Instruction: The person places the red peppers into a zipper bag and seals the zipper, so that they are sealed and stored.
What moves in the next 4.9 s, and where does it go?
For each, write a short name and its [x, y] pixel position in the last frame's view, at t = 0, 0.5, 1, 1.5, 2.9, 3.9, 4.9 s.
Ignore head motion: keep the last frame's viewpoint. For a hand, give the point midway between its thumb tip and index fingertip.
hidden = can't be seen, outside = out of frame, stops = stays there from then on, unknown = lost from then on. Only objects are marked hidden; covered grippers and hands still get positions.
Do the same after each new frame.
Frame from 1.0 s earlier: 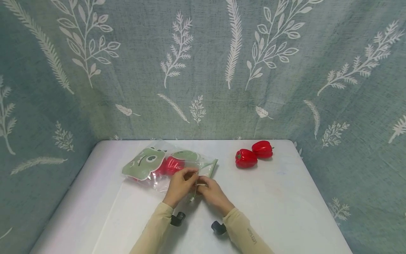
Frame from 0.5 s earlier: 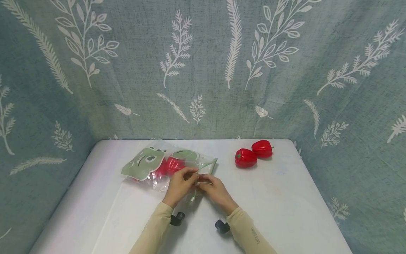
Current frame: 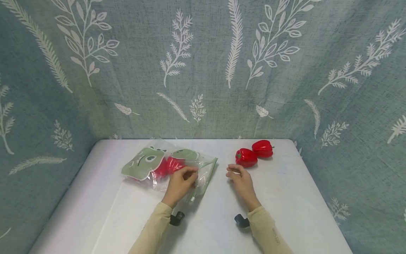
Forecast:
red bell pepper: [246, 158] [246, 158] [246, 158] [245, 158] [238, 171] [208, 183] [201, 181]
right hand: [223, 168] [252, 160] [249, 158] [246, 160] [239, 169] [210, 178] [202, 178]

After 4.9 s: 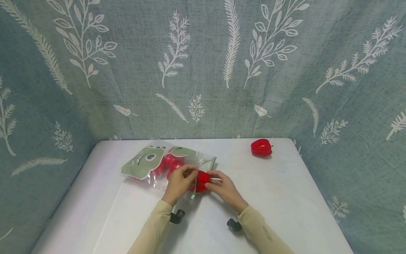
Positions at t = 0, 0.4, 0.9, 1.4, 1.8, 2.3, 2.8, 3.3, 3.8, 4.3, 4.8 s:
red bell pepper: [200, 181] [197, 180] [195, 180] [180, 172] stops
red bell pepper: [261, 147] [261, 147] [261, 147] [261, 147] [261, 147] [261, 147] [261, 148] [261, 148] [258, 151] [250, 157] [240, 165]
right hand: [201, 178] [197, 177] [193, 178] [191, 180] [203, 170] [244, 145] [259, 142] [259, 144] [256, 146] [248, 152] [239, 160]

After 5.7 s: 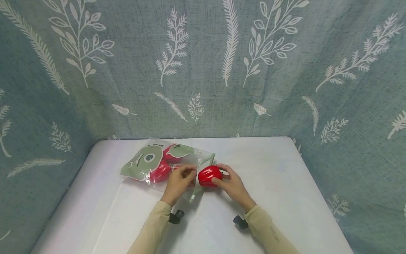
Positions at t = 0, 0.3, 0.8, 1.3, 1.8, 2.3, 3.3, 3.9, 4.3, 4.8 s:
red bell pepper: [210, 177] [205, 181] [202, 181] [198, 182] [197, 181] [195, 181] [189, 181] [186, 179] stops
left hand: [192, 170] [192, 170] [194, 170] [194, 170] [194, 170] [194, 169] [194, 171] [192, 171] [180, 178] [170, 202]
right hand: [209, 171] [205, 175] [204, 178] [200, 178] [199, 177] [197, 178] [192, 175] [200, 171] [215, 167] [218, 174]

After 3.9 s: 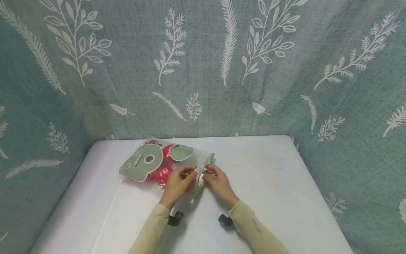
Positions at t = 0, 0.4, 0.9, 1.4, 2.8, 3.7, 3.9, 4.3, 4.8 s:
left hand: [191, 170] [179, 177] [170, 202] [182, 204] [186, 198] stops
right hand: [199, 170] [214, 166] [217, 173] [214, 181] [187, 198] [189, 192] [189, 192] [189, 189] [191, 184]

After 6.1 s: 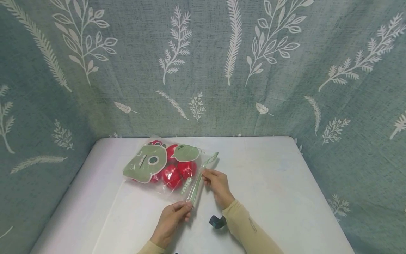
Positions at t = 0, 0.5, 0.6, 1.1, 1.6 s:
right hand: [198, 171] [200, 165] [201, 165] [204, 160] [209, 155]

